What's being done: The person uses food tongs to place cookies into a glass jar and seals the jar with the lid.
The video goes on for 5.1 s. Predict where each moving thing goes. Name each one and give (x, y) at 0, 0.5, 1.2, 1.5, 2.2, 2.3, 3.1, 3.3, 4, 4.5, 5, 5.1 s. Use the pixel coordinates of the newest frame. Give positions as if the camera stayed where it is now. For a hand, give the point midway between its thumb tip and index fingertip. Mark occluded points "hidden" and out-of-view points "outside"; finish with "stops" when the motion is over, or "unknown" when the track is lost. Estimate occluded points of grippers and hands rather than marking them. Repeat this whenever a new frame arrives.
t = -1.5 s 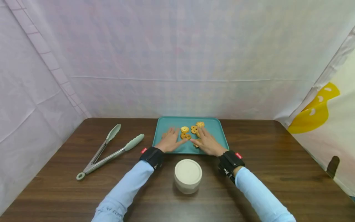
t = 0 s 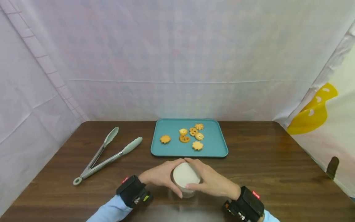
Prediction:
clear glass jar: (187, 186) (186, 181) (188, 174) stops
white round jar lid: (187, 176) (185, 175) (188, 167) stops
left hand: (186, 178) (186, 177) (187, 169) (186, 170) (189, 171) stops

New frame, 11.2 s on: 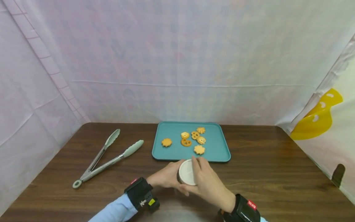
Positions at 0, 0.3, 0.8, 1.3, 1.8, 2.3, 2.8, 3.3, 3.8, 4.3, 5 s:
white round jar lid: (191, 172) (191, 172) (191, 172) (192, 172) (198, 168) (218, 176) (224, 184) (225, 185) (226, 181) (226, 179) (229, 179)
right hand: (185, 170) (185, 171) (184, 172) (185, 174) (190, 168) (210, 175) (216, 182) (217, 185) (217, 179) (208, 172) (191, 176)

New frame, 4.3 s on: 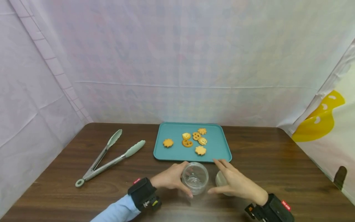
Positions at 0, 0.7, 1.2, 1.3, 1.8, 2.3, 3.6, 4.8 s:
metal tongs with pale green tips: (106, 158) (106, 158) (106, 158) (106, 158) (106, 158) (108, 158) (123, 147) (143, 147)
left hand: (192, 180) (191, 179) (169, 165) (159, 158) (124, 152) (116, 156) (128, 146) (146, 148)
right hand: (209, 173) (192, 177) stops

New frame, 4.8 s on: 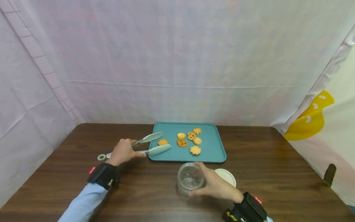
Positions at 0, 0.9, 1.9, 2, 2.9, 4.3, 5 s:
clear glass jar: (191, 179) (191, 178) (190, 173) stops
metal tongs with pale green tips: (137, 148) (136, 148) (139, 147) (141, 147) (156, 158) (158, 163) (153, 150)
golden flower-shaped cookie: (163, 142) (162, 141) (169, 139) (171, 139) (189, 158) (186, 175) (187, 174)
left hand: (141, 149) (139, 148) (143, 148) (144, 148) (156, 159) (157, 163) (155, 149)
right hand: (188, 177) (189, 177) (189, 171) stops

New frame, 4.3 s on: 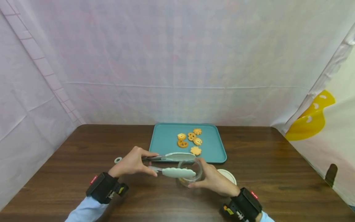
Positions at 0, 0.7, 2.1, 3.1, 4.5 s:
metal tongs with pale green tips: (158, 163) (152, 150) stops
brown pretzel-shaped cookie: (183, 144) (183, 144) (178, 146) (176, 145) (175, 145)
left hand: (157, 164) (155, 150) stops

